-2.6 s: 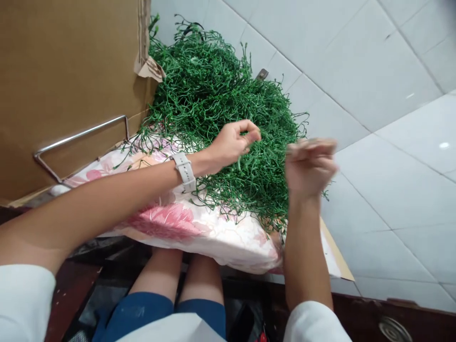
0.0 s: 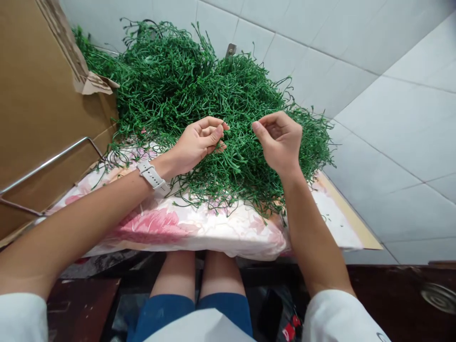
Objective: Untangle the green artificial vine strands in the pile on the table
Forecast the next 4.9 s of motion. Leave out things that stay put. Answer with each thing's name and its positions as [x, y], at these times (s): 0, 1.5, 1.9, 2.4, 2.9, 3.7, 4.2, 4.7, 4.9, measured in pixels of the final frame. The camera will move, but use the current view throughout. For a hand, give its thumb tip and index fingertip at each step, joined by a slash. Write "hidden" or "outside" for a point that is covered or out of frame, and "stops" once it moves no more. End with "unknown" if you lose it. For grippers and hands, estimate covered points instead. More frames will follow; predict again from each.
green artificial vine sprig: [222, 139] [224, 165] [222, 164] [224, 139] [222, 139] [231, 153] [234, 149] [222, 135] [224, 139]
left hand: [230, 127]/[223, 129] [235, 157]/[220, 168] [234, 162]/[216, 164] [234, 128]/[218, 138] [234, 124]/[221, 143] [245, 152]/[226, 168] [245, 138]/[225, 154] [237, 126]/[226, 140] [238, 129]/[227, 142]
right hand: [252, 123]/[255, 131] [235, 162]/[239, 169] [236, 158]/[238, 169] [269, 123]/[267, 123] [272, 116]/[267, 118] [230, 170]/[234, 177] [266, 143]/[261, 157] [273, 113]/[258, 121] [231, 145]/[230, 150]

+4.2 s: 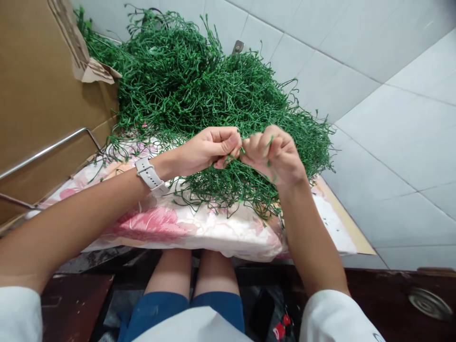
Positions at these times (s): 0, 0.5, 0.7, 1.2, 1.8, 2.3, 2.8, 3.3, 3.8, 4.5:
green artificial vine sprig: [240, 148] [228, 134] [230, 137] [235, 150] [223, 134] [222, 125] [230, 141] [233, 150] [224, 115] [225, 120]
left hand: [255, 138]/[230, 153] [244, 125]/[231, 139] [244, 129]/[232, 141] [251, 146]/[230, 148] [230, 112]/[225, 129] [233, 115]/[235, 128] [239, 129]/[225, 146] [239, 124]/[211, 150] [227, 123]/[239, 99] [233, 129]/[227, 123]
right hand: [275, 144]/[267, 159] [280, 114]/[264, 122] [237, 144]/[234, 150] [249, 158]/[247, 168] [287, 112]/[271, 124] [285, 109]/[281, 134] [231, 153]/[240, 158] [243, 149]/[255, 159] [280, 114]/[272, 124] [247, 133]/[248, 142]

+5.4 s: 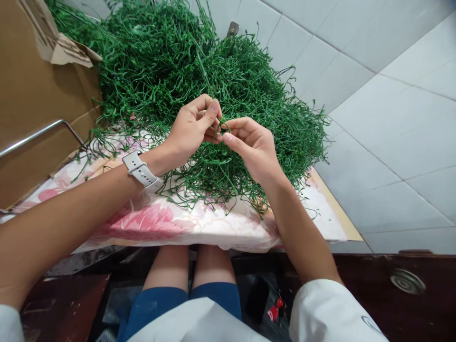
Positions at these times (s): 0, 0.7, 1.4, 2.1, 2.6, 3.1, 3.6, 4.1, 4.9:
green artificial vine sprig: [219, 123] [207, 111] [209, 110] [222, 132] [233, 138] [231, 142] [221, 150] [228, 124] [218, 123]
left hand: [224, 103]/[218, 117] [200, 81]/[210, 93] [220, 128]/[216, 100] [228, 124]/[226, 100] [226, 127]/[224, 107] [232, 136]/[232, 120] [236, 147]/[228, 132] [217, 133]/[227, 109] [222, 126]/[223, 111]
right hand: [221, 137]/[223, 130] [220, 145]/[220, 128] [230, 136]/[228, 128] [230, 137]/[232, 143] [245, 147]/[237, 140] [240, 147]/[237, 151] [254, 158]/[247, 167] [272, 118]/[264, 139] [287, 102]/[274, 99]

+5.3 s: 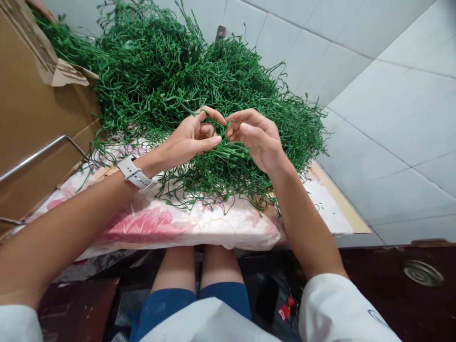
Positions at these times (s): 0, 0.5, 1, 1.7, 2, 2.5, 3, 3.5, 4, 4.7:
green artificial vine sprig: [217, 131] [218, 130] [217, 145] [222, 137] [224, 132] [221, 133] [224, 134] [229, 139] [223, 152] [219, 152]
left hand: [226, 145]/[222, 125] [227, 148]/[222, 128] [222, 161]/[225, 146] [223, 138]/[222, 111] [221, 127]/[217, 121] [224, 127]/[213, 125] [221, 130]/[222, 123] [230, 136]/[218, 144] [235, 154]/[216, 157] [229, 158]/[209, 151]
right hand: [239, 125]/[227, 126] [239, 121]/[241, 131] [224, 141]/[239, 151] [230, 133]/[230, 141] [224, 136]/[229, 141] [222, 143]/[225, 142] [228, 137]/[229, 138] [239, 128]/[236, 137] [244, 147]/[239, 154] [235, 149]/[237, 152]

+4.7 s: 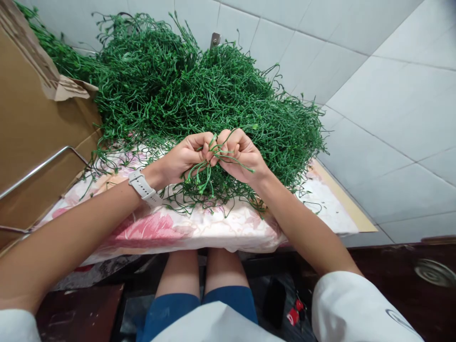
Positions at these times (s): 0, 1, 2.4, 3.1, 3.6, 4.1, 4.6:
green artificial vine sprig: [215, 157] [200, 124] [217, 150] [201, 134] [193, 137] [193, 134] [213, 122]
left hand: [224, 162]/[206, 156] [214, 116]/[196, 128] [228, 146]/[211, 157] [210, 117]/[198, 134] [202, 120]/[190, 146] [205, 122]/[202, 132] [221, 128]/[214, 129]
right hand: [230, 153]/[233, 156] [242, 120]/[237, 135] [245, 112]/[238, 138] [282, 91]/[273, 89] [214, 144]/[210, 135] [239, 120]/[248, 106] [225, 127]/[222, 128]

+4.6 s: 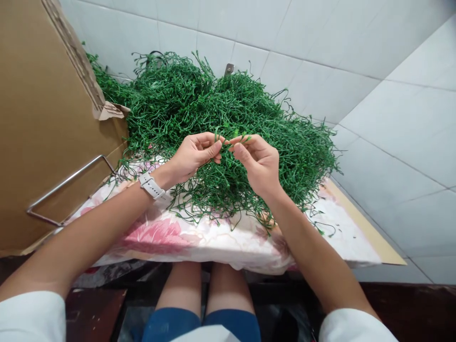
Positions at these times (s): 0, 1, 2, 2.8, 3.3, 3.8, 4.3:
green artificial vine sprig: [224, 141] [223, 158] [204, 143] [230, 169] [204, 129] [202, 129] [209, 130]
left hand: [231, 146]/[225, 146] [229, 140]/[216, 154] [205, 121]/[208, 133] [244, 171]/[219, 170] [202, 119]/[208, 121] [203, 125]/[206, 121] [218, 141]/[213, 123]
right hand: [234, 145]/[232, 146] [237, 148]/[241, 160] [251, 140]/[251, 139] [224, 177]/[232, 182] [249, 143]/[256, 122] [248, 142]/[246, 133] [225, 165]/[227, 142]

